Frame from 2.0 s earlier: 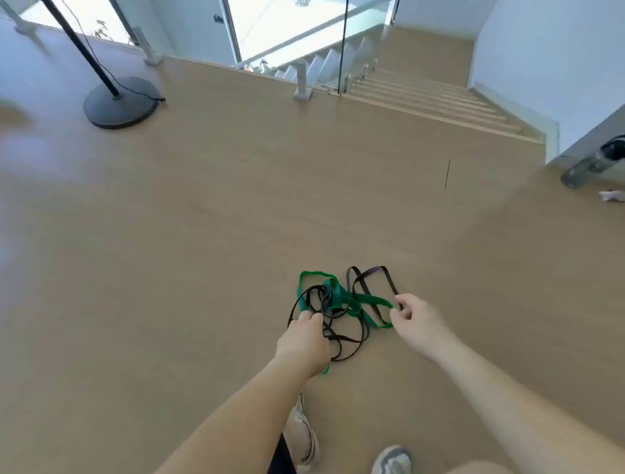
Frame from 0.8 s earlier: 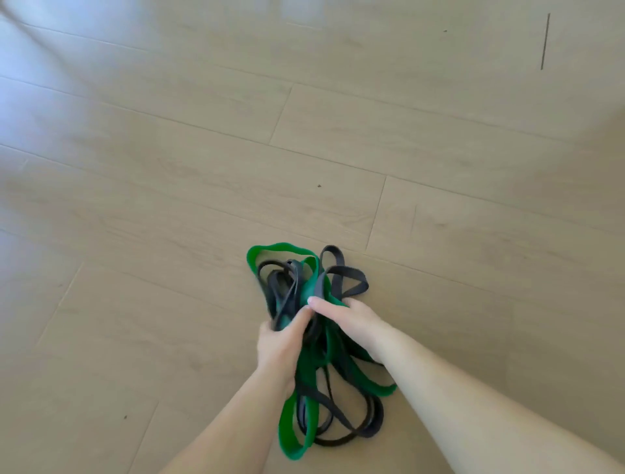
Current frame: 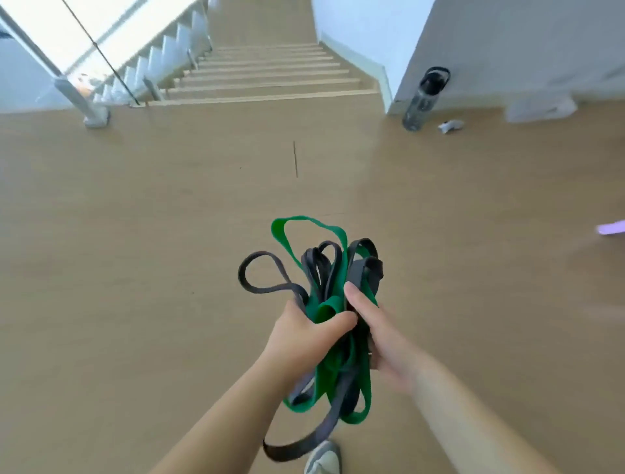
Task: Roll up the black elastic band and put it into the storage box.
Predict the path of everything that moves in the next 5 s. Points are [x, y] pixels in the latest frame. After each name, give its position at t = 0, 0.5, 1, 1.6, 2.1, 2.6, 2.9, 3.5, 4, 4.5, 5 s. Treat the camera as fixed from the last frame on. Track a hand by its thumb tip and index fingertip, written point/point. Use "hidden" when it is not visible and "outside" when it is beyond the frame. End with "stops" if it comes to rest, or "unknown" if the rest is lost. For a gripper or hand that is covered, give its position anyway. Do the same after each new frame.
wide black elastic band: [332, 332] outside outside outside outside outside [616, 103] [583, 135] [602, 117] outside outside
green elastic band: [332, 327] outside outside outside outside outside [624, 112] [587, 140] [617, 123] outside outside
thin black elastic band: [320, 303] outside outside outside outside outside outside [607, 115] outside stops
left hand: [357, 315]/[337, 297] outside outside outside outside outside [620, 103]/[598, 100] [570, 135]/[562, 135] [592, 108]/[587, 110] outside outside
right hand: [345, 285]/[330, 295] outside outside outside outside outside [619, 101]/[609, 110] [590, 125]/[584, 140] [606, 111]/[599, 118] outside outside

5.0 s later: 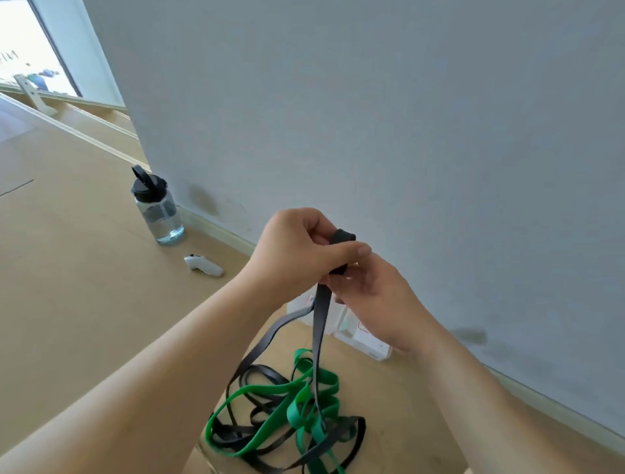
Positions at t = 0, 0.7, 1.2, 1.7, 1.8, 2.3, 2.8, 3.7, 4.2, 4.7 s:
wide black elastic band: [330, 279] [404, 261] [392, 317] [354, 293] [359, 291] [367, 283] [372, 273] [365, 284] [372, 298] [350, 285]
left hand: [366, 244]/[340, 246] [393, 277]/[384, 292] [375, 340]/[371, 353] [363, 300]/[361, 300] [370, 299]/[372, 303] [326, 317]/[326, 319] [374, 278]/[374, 280] [336, 324]/[334, 319] [385, 305]/[377, 305] [300, 297]/[311, 294]
right hand: [331, 274]/[324, 263] [504, 217]/[500, 217] [451, 235]/[437, 253] [416, 254]/[423, 237] [388, 266]/[371, 254] [405, 240]/[428, 277] [407, 257]/[380, 270] [411, 252]/[404, 274] [380, 299]/[362, 269] [373, 284]/[366, 285]

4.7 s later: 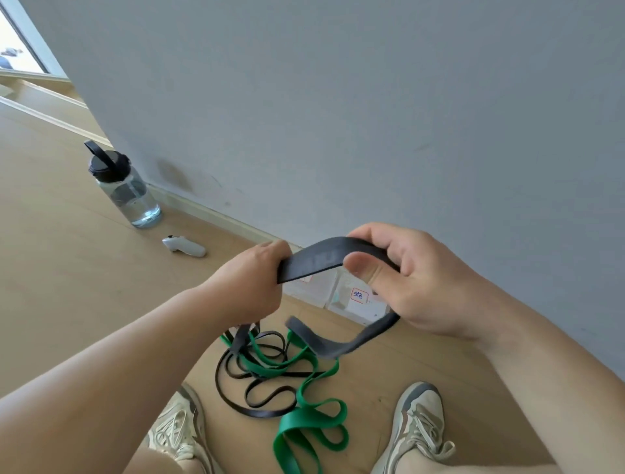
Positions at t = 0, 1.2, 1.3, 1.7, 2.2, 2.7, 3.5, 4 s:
wide black elastic band: [322, 258] [333, 270] [329, 276] [331, 264] [333, 254] [347, 263] [334, 277] [334, 273]
left hand: [271, 275]/[283, 271] [339, 286]/[337, 249] [345, 288]/[346, 246] [296, 312]/[303, 293] [351, 273]/[347, 224] [304, 252]/[319, 247] [307, 296]/[320, 292] [307, 282]/[318, 272]
right hand: [343, 256]/[336, 258] [342, 285]/[333, 263] [340, 269]/[325, 259] [378, 239]/[376, 260] [344, 252]/[348, 276] [365, 273]/[350, 270] [346, 271]/[338, 285] [355, 257]/[362, 280]

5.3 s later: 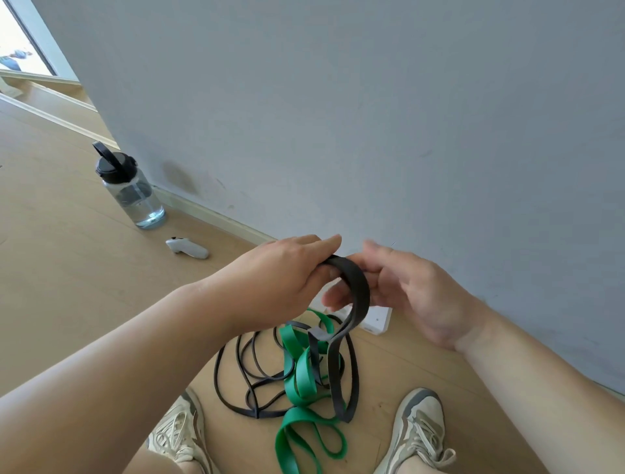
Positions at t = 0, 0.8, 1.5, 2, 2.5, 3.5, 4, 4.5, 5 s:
wide black elastic band: [356, 298] [362, 270] [359, 251] [357, 268] [411, 208] [378, 255] [373, 258] [367, 257] [374, 263]
left hand: [340, 263]/[336, 258] [307, 319]/[318, 298] [302, 246]/[300, 244] [327, 233]/[327, 218] [399, 156]/[379, 158] [364, 236]/[364, 220] [354, 232]/[353, 228] [343, 228]/[333, 226] [351, 239]/[356, 221]
right hand: [360, 248]/[331, 282] [394, 237]/[403, 264] [392, 248]/[402, 278] [364, 265]/[349, 271] [421, 164]/[382, 165] [377, 218]/[381, 230] [370, 223]/[368, 232] [354, 230]/[355, 234] [362, 229]/[363, 237]

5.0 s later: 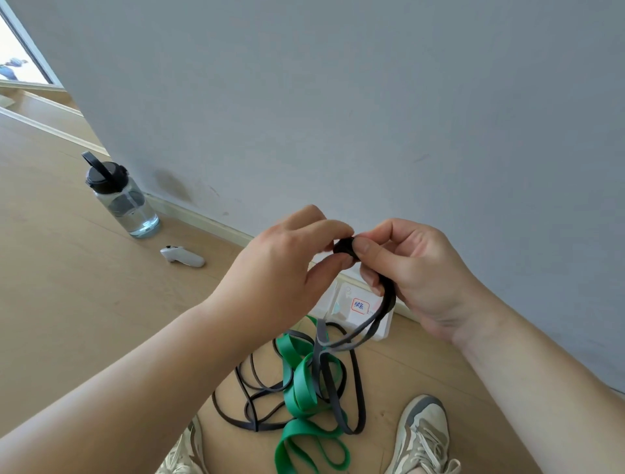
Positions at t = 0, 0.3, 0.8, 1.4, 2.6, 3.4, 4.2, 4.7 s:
wide black elastic band: [369, 279] [360, 273] [358, 267] [354, 285] [348, 272] [346, 226] [347, 260] [348, 255]
left hand: [344, 254]/[350, 235] [345, 250]/[338, 241] [337, 241]/[322, 240] [342, 281]/[358, 234] [339, 290]/[348, 262] [336, 236]/[339, 222] [337, 269]/[346, 257] [344, 268]/[344, 254]
right hand: [356, 243]/[356, 252] [360, 241]/[348, 244] [359, 241]/[349, 240] [348, 268]/[349, 263] [348, 274]/[332, 271] [362, 248]/[349, 218] [355, 268]/[343, 242] [360, 269]/[351, 251]

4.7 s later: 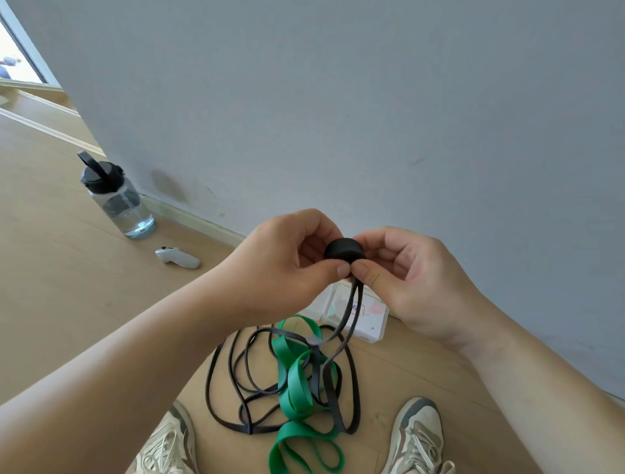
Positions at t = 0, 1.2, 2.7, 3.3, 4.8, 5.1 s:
wide black elastic band: [345, 254] [355, 245] [343, 246] [343, 271] [344, 250] [349, 262]
left hand: [340, 267]/[341, 253] [346, 253]/[350, 234] [336, 252]/[338, 242] [341, 278]/[345, 269] [333, 259]/[333, 249] [347, 274]/[344, 258]
right hand: [357, 268]/[348, 250] [369, 255]/[355, 249] [360, 271]/[352, 248] [358, 275]/[342, 271] [371, 267]/[361, 245] [368, 266]/[355, 257]

